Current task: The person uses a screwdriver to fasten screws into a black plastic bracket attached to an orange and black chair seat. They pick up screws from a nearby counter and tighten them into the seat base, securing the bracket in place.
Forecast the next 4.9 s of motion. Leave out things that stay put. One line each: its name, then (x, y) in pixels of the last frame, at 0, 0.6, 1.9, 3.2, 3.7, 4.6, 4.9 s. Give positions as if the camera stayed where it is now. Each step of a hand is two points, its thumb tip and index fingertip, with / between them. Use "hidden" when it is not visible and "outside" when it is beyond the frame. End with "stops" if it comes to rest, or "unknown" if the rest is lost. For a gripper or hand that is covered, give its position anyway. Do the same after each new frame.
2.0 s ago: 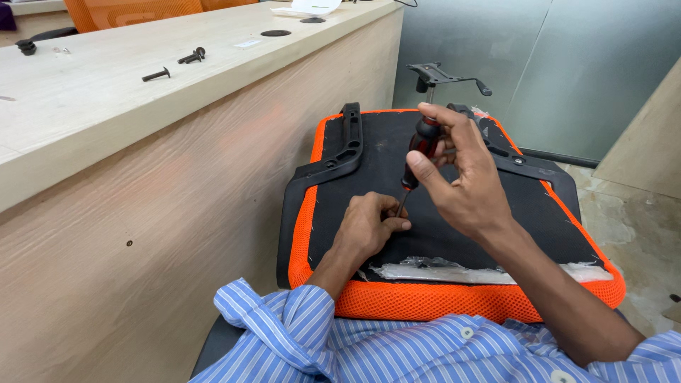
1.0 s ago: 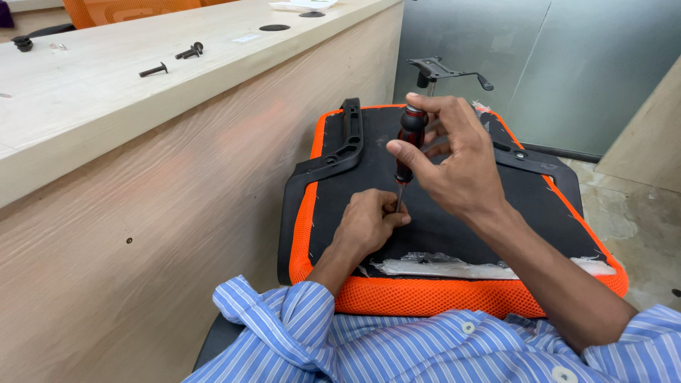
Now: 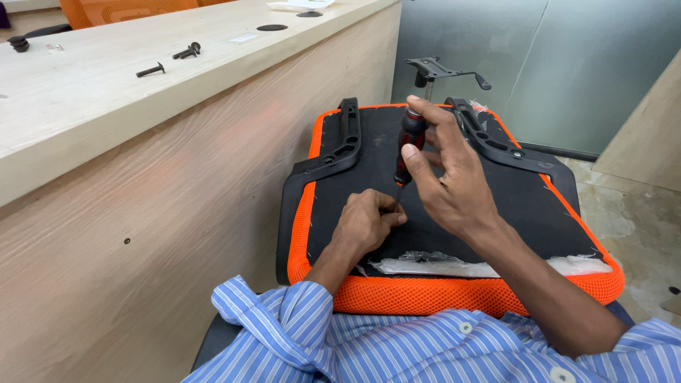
right hand: (400, 154)/(412, 101) (406, 155)/(415, 112) (394, 150)/(420, 118) (374, 160)/(392, 114) (387, 149)/(399, 107) (389, 146)/(404, 102) (394, 156)/(412, 97)

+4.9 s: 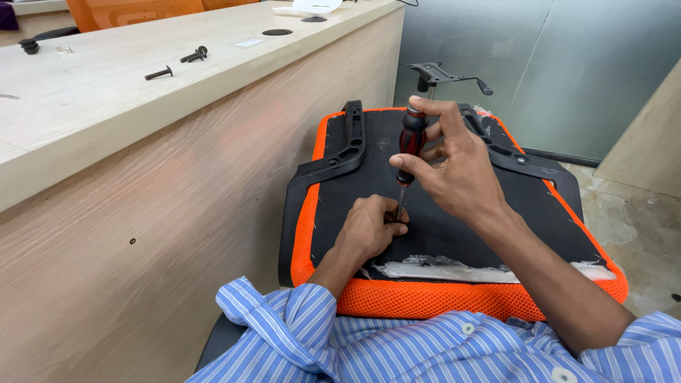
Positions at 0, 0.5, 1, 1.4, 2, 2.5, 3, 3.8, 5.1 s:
left hand: (404, 230)/(403, 222) (402, 229)/(403, 223) (394, 230)/(402, 221) (393, 224)/(401, 214) (381, 214)/(393, 202) (403, 225)/(404, 211) (407, 227)/(406, 217) (404, 230)/(405, 224) (401, 230)/(405, 225)
right hand: (398, 159)/(417, 101) (396, 164)/(408, 107) (391, 155)/(407, 107) (397, 150)/(406, 105) (401, 149)/(419, 98) (391, 151)/(424, 104) (403, 136)/(419, 107) (405, 138)/(410, 107) (392, 153)/(412, 119)

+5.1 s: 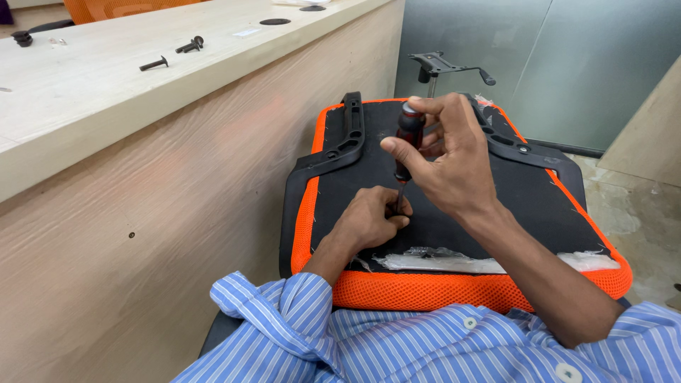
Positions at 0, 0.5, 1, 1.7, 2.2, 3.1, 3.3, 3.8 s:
right hand: (391, 145)/(412, 110) (402, 143)/(429, 107) (392, 141)/(414, 110) (405, 141)/(413, 100) (393, 151)/(411, 98) (403, 146)/(415, 94) (401, 152)/(406, 97) (402, 160)/(406, 93)

